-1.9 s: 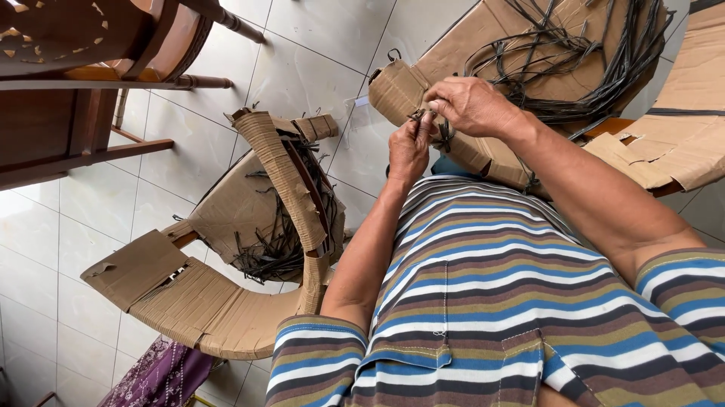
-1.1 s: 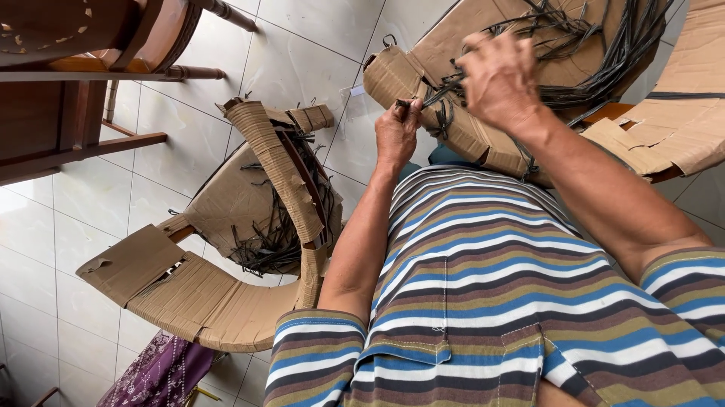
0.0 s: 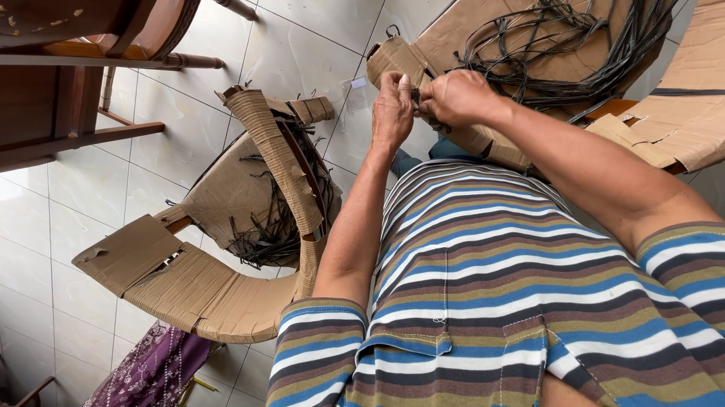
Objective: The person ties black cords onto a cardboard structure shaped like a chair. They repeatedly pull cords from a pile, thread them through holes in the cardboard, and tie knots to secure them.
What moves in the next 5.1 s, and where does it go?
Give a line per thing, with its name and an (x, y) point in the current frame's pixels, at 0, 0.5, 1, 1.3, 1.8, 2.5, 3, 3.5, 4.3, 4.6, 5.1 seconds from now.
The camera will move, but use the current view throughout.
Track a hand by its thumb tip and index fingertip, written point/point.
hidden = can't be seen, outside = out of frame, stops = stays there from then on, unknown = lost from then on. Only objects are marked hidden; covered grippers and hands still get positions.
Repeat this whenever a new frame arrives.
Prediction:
short black cord: (416, 95) (422, 100) (427, 95) (433, 90) (432, 90) (415, 83) (416, 83) (414, 92) (421, 87) (423, 89) (425, 82)
left hand: (405, 77)/(405, 86) (431, 111)/(419, 110) (410, 118)/(403, 129) (414, 113)/(414, 125) (432, 95)/(431, 90) (422, 85)/(419, 100) (422, 101)/(402, 71) (416, 106)/(403, 70) (422, 100)/(418, 97) (419, 106)/(415, 109) (417, 111)/(416, 108)
right hand: (419, 103)/(425, 110) (419, 97)/(427, 111) (434, 75)/(446, 78) (458, 68)/(468, 79) (439, 74)/(449, 82) (430, 87)/(424, 90) (424, 88)/(426, 88) (425, 95)/(422, 92) (422, 87)/(425, 99) (426, 86)/(431, 91) (485, 90)/(482, 93)

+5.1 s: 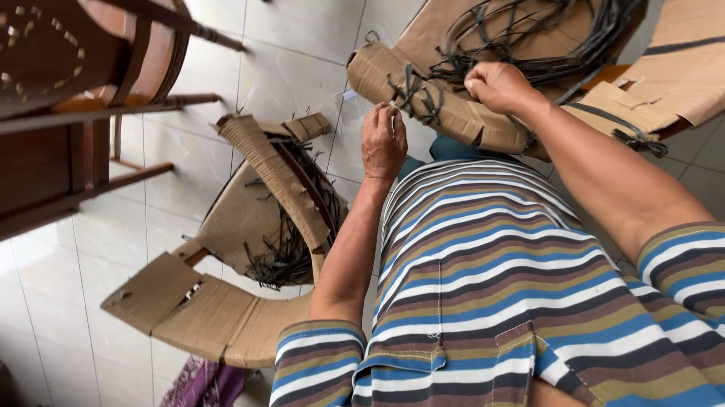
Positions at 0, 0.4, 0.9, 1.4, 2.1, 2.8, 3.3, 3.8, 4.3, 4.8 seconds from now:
long black cord: hidden hidden hidden (444, 71) (432, 37) (395, 132) (363, 98) (390, 106) (424, 98) (449, 97)
left hand: (401, 114)/(400, 112) (430, 84)/(429, 84) (434, 91)/(427, 90) (427, 92)/(424, 85) (425, 96)/(424, 85) (398, 94)/(406, 91) (367, 75)/(385, 90) (262, 72)/(285, 86) (205, 95)/(226, 101) (183, 103)/(208, 109)
right hand: (467, 82)/(465, 86) (518, 72)/(507, 78) (495, 62)/(490, 63) (432, 74)/(429, 66) (429, 46)/(410, 35) (403, 149)/(385, 141) (381, 153)/(379, 126) (470, 91)/(467, 110) (576, 59)/(574, 81) (656, 49)/(644, 70)

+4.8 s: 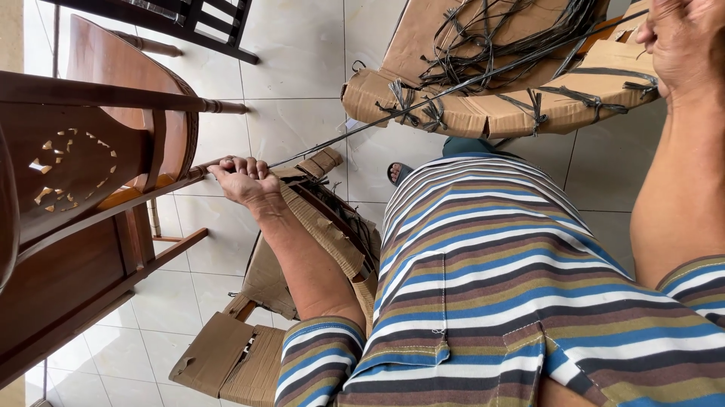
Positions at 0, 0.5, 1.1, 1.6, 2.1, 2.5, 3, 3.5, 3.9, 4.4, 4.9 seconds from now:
long black cord: (453, 89) (445, 83) (492, 115) (447, 121) (415, 139) (406, 138) (401, 151) (430, 174) (435, 196) (575, 193) (649, 144)
left hand: (208, 166)/(230, 165) (225, 158)/(253, 151) (302, 139)/(307, 131) (452, 141)/(451, 123) (418, 138)/(418, 147) (382, 123)/(391, 132) (345, 132)/(353, 131) (360, 140)/(361, 152) (352, 167)/(355, 178) (455, 141)/(457, 148) (497, 115)/(491, 120)

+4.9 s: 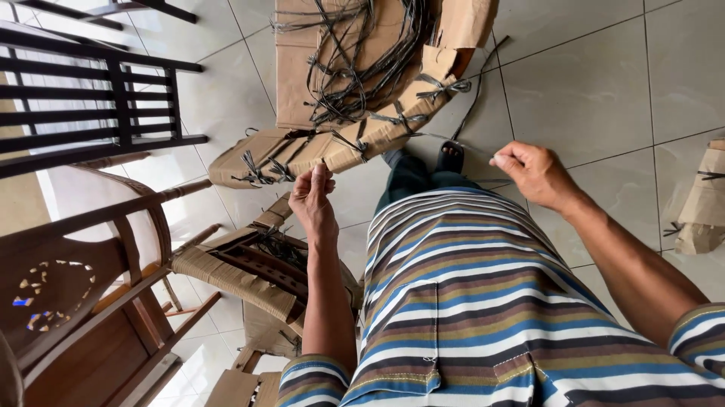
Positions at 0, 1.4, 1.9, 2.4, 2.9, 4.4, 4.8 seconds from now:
long black cord: (462, 141) outside outside outside outside outside outside
left hand: (320, 163)/(323, 166) (400, 104)/(399, 110) (400, 107)/(400, 109) (442, 70)/(429, 71) outside/(432, 0) outside outside
right hand: (496, 153)/(494, 160) outside outside outside outside outside outside

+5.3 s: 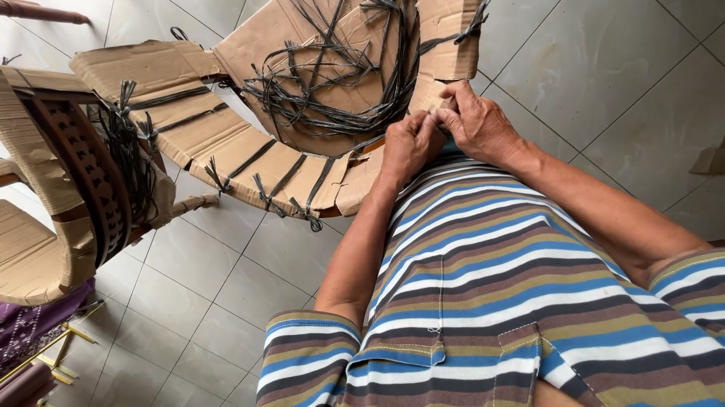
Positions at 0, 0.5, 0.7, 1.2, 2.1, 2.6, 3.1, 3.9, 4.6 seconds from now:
long black cord: (435, 115) (420, 126) (428, 126) (426, 122) (440, 116) (438, 113) (431, 111) (433, 123) (427, 119)
left hand: (436, 115)/(439, 129) (418, 103)/(420, 110) (421, 115)/(420, 106) (422, 132)/(411, 137) (440, 126)/(438, 128) (437, 120)/(435, 121) (429, 119)/(417, 103) (429, 124)/(422, 104) (434, 126)/(432, 124)
right hand: (440, 113)/(442, 100) (427, 132)/(429, 132) (428, 126)/(427, 129) (446, 124)/(448, 127) (445, 106)/(441, 112) (442, 119)/(443, 122) stops

